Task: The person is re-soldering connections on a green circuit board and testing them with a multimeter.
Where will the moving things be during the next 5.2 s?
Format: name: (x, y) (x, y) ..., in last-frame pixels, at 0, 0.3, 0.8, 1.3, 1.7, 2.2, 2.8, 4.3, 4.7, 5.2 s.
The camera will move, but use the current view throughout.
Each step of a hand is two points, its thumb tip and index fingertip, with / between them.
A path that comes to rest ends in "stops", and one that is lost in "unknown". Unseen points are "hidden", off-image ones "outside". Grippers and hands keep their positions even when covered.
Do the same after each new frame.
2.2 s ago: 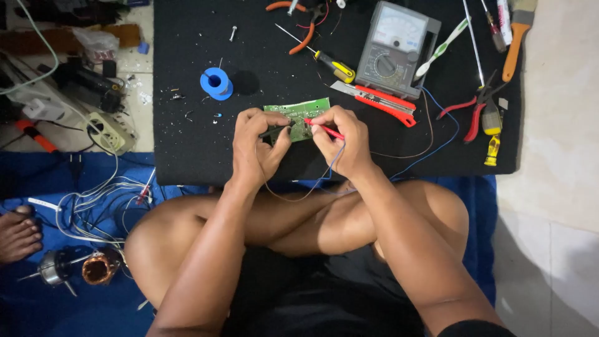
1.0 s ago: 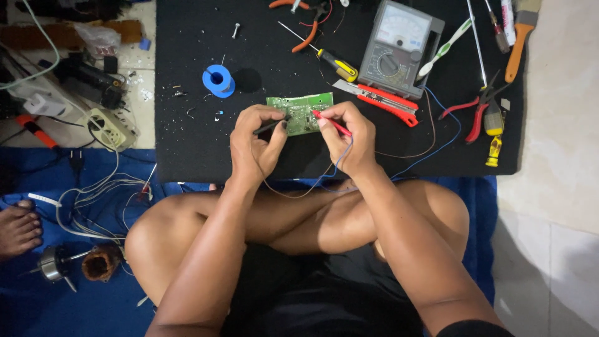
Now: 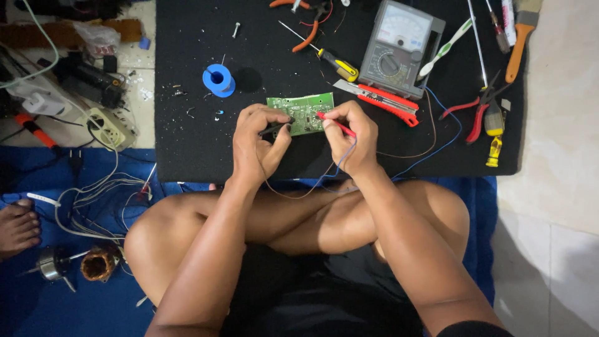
red multimeter probe: (337, 124) (337, 125) (339, 126) (338, 126) (338, 126) (338, 122) (344, 127) (360, 149) (364, 140) (358, 123)
black multimeter probe: (273, 127) (273, 127) (276, 127) (277, 127) (277, 127) (277, 124) (267, 136) (296, 173) (273, 159) (242, 130)
left hand: (288, 124)/(286, 121) (288, 124)/(286, 121) (290, 123)/(289, 120) (292, 123)/(290, 120) (294, 123)/(289, 119) (293, 122)/(291, 119) (279, 127)/(282, 117) (308, 167)/(313, 155) (282, 147)/(283, 137) (259, 119)/(251, 120)
right hand: (327, 120)/(326, 118) (325, 121)/(324, 120) (328, 121)/(327, 121) (327, 121)/(326, 121) (327, 121)/(326, 121) (327, 119)/(326, 119) (333, 124)/(333, 120) (348, 145)/(345, 138) (347, 138)/(350, 127) (337, 124)/(340, 125)

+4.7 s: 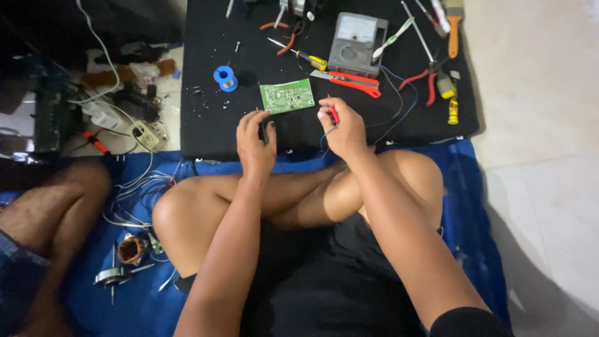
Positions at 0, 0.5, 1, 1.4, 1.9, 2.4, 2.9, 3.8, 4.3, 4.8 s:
small green and tan circuit board: (286, 96) (286, 96) (283, 93) (285, 109) stops
red multimeter probe: (334, 114) (325, 99) (325, 88) (321, 96) (322, 97) (321, 97) (322, 97) (328, 93) stops
black multimeter probe: (264, 133) (240, 113) (240, 105) (245, 124) (250, 131) (251, 129) (249, 129) (249, 132) (250, 130) (254, 134)
left hand: (270, 123)/(269, 112) (251, 104)/(246, 105) (256, 106)/(247, 87) (258, 115)/(253, 109) (260, 123)/(258, 117) (260, 123)/(260, 116) (260, 123)/(257, 114) (260, 121)/(259, 115) (263, 120)/(260, 116) (266, 120)/(262, 117)
right hand: (321, 114)/(321, 105) (310, 103)/(313, 104) (311, 100)/(314, 78) (314, 110)/(310, 112) (314, 114)/(312, 110) (314, 115)/(311, 111) (314, 115)/(312, 110) (312, 112)/(316, 103) stops

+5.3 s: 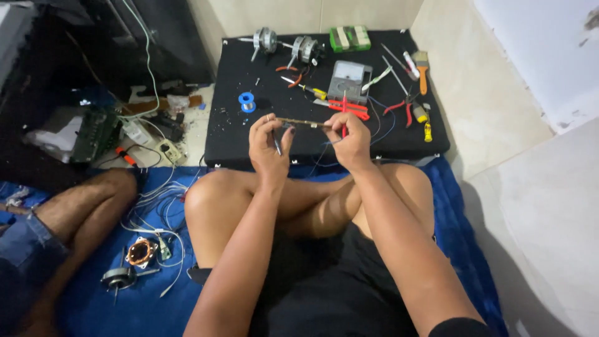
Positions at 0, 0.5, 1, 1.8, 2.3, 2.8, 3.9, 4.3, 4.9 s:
small green and tan circuit board: (303, 123) (293, 121) (290, 106) (291, 104) (292, 104) (292, 103) (296, 104) (300, 100) (303, 106)
red multimeter probe: (344, 126) (323, 113) (316, 101) (319, 101) (320, 102) (319, 102) (318, 100) (322, 99) (329, 106)
black multimeter probe: (277, 144) (265, 137) (264, 120) (265, 113) (265, 108) (265, 106) (271, 113) hidden hidden
left hand: (293, 128)/(281, 125) (277, 128)/(270, 126) (275, 112)/(270, 111) (272, 104)/(279, 103) (277, 102)/(281, 98) (277, 98)/(282, 94) (287, 109)/(286, 103) (280, 108)/(277, 100) (278, 113)/(272, 100)
right hand: (324, 124)/(335, 130) (317, 118)/(319, 129) (303, 121)/(306, 108) (301, 117)/(310, 111) (303, 119)/(312, 110) (301, 120)/(310, 111) (299, 121)/(307, 108) (303, 116)/(311, 105) (315, 116)/(320, 113)

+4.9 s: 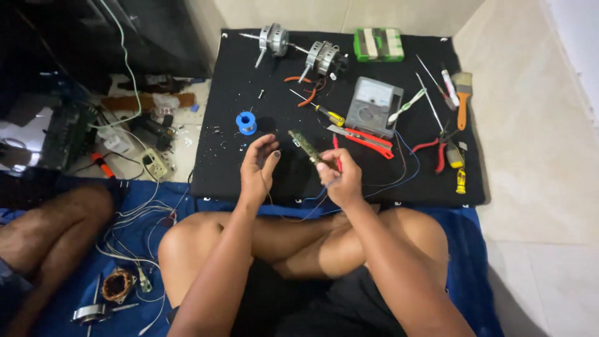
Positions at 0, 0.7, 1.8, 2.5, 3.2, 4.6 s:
small green and tan circuit board: (307, 149) (281, 132) (290, 131) stops
large green circuit board: (64, 136) (64, 136) (64, 136) (64, 136) (65, 125) (75, 143)
red multimeter probe: (337, 153) (341, 154) (309, 158) (341, 150) (347, 145) (371, 159)
black multimeter probe: hidden (250, 164) (304, 177) (337, 160) (342, 155) hidden
left hand: (277, 153)/(271, 137) (268, 152)/(262, 149) (311, 181)/(305, 146) (93, 150)/(87, 143) (59, 164)/(53, 159) (100, 163)/(93, 176)
right hand: (320, 163)/(325, 160) (325, 154)/(326, 151) (299, 178)/(296, 169) (324, 156)/(326, 151) (331, 155)/(334, 147) (356, 165)/(358, 161)

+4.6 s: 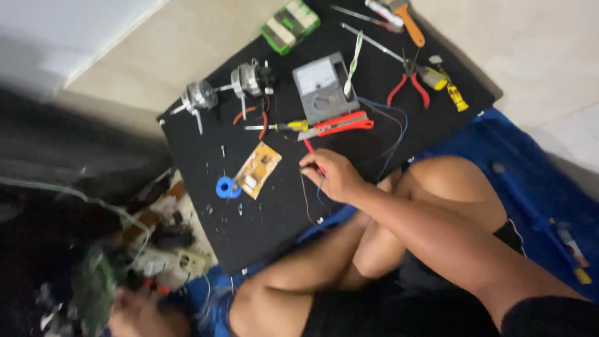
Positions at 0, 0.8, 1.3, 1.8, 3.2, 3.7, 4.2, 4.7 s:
small green and tan circuit board: (258, 169) (258, 169) (254, 164) (255, 167) hidden (209, 156) stops
large green circuit board: (95, 286) (284, 190) (288, 191) (279, 189) stops
red multimeter probe: (314, 155) (324, 150) (318, 159) (316, 151) (327, 152) stops
black multimeter probe: hidden (320, 145) hidden hidden (330, 136) stops
left hand: (120, 290)/(124, 301) (263, 232)/(251, 220) (255, 187)/(245, 172) (258, 172)/(247, 157) (236, 242)/(226, 232) (229, 229)/(219, 224) (223, 213)/(223, 213) (218, 214)/(218, 216)
right hand: (304, 170)/(303, 165) (317, 159)/(315, 161) (314, 164)/(313, 160) (320, 168)/(316, 163) (308, 164)/(306, 161) (306, 161)/(303, 159) (305, 153)/(302, 156) (306, 153)/(304, 155)

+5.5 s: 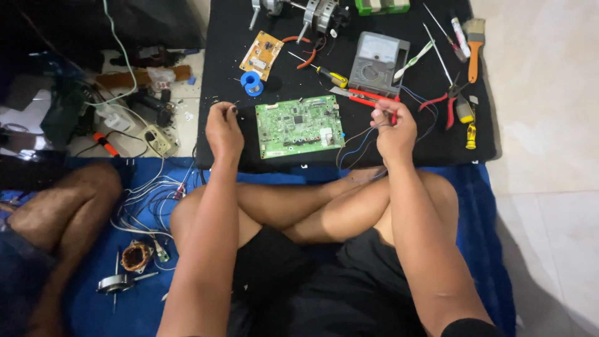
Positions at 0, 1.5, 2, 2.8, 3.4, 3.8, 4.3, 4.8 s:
red-handled long-nose pliers: (446, 101) (446, 101) (443, 96) (437, 95) (435, 106) (418, 90) (391, 65) (355, 74)
left hand: (231, 109)/(232, 109) (245, 122)/(247, 114) (241, 121)/(241, 116) (245, 123)/(244, 117) (245, 138)/(243, 137) (248, 122)/(244, 125) (275, 89)/(273, 85) (297, 90)/(296, 83)
right hand: (376, 110)/(380, 101) (383, 143)/(386, 100) (456, 116)/(461, 103) (446, 111)/(448, 103) (477, 100)/(470, 95) (471, 100)/(456, 112) (399, 59)/(387, 71) (332, 89)/(333, 87)

